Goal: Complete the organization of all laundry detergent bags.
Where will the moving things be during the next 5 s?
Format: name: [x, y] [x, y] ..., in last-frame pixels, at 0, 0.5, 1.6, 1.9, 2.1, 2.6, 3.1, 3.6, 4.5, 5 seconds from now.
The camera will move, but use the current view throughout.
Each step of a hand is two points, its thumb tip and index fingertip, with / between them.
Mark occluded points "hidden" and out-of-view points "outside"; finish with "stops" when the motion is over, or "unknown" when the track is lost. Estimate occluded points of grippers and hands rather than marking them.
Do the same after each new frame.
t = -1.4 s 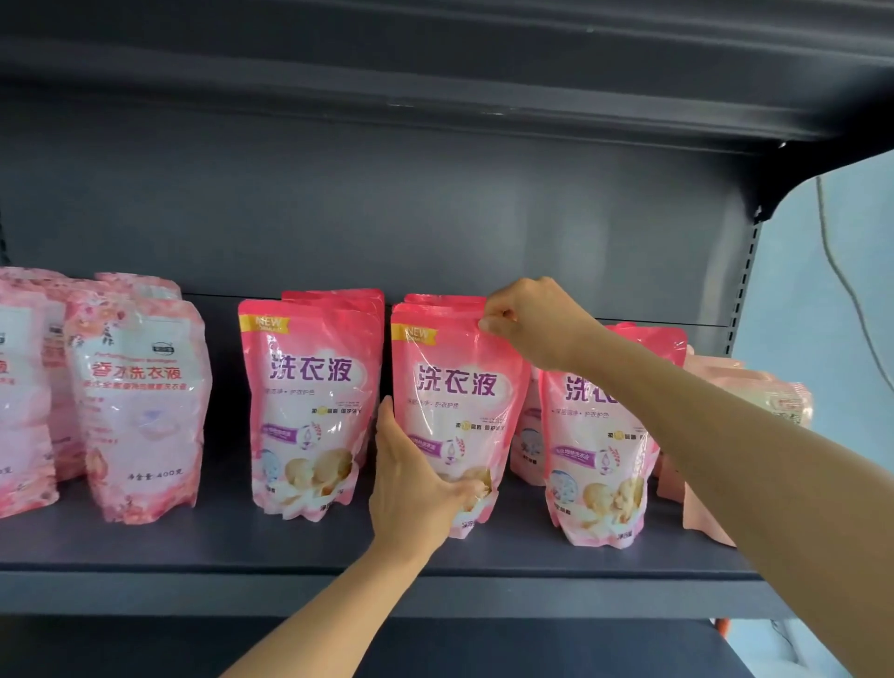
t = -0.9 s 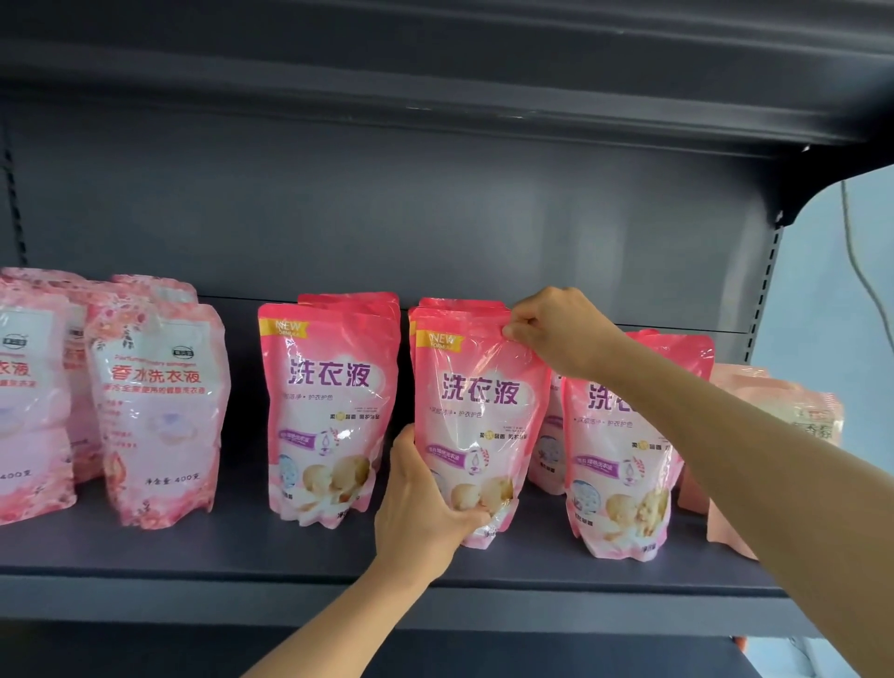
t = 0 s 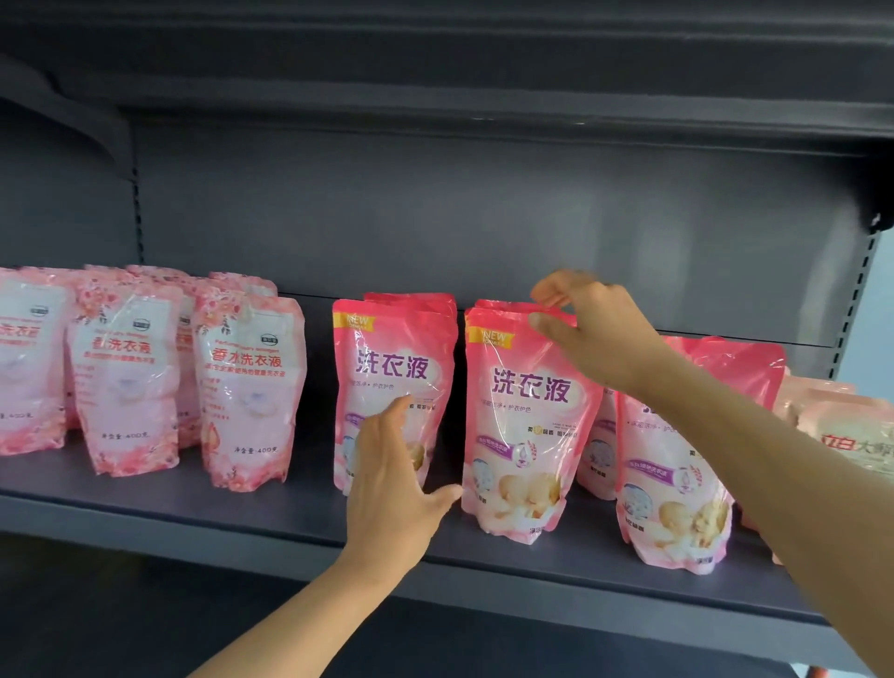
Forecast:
pale pink floral detergent pouch: [251, 391] [251, 391] [251, 391] [251, 391] [251, 391] [245, 386] [260, 386] [268, 385] [258, 385] [258, 385]
pale pink floral detergent pouch: [128, 380] [128, 380] [128, 380] [128, 380] [128, 380] [138, 372] [156, 375] [144, 372] [113, 372] [130, 372]
pale pink floral detergent pouch: [28, 363] [28, 363] [28, 363] [28, 363] [28, 363] [28, 363] [28, 363] [28, 363] [38, 357] [79, 362]
left hand: [464, 484]/[415, 394] [410, 482]/[347, 395] [379, 503]/[340, 413] [278, 515]/[269, 455] [197, 516]/[195, 454] [111, 468]/[73, 398] [145, 459]/[109, 388] [143, 459]/[108, 394] outside [29, 434]/outside
right hand: [531, 311]/[531, 294] [432, 306]/[444, 314] [424, 314]/[426, 289] [348, 401]/[349, 357] [290, 467]/[293, 418] [203, 479]/[297, 403] [195, 467]/[304, 399] [216, 467]/[305, 410] [104, 462]/[128, 399] [102, 455]/[167, 388]

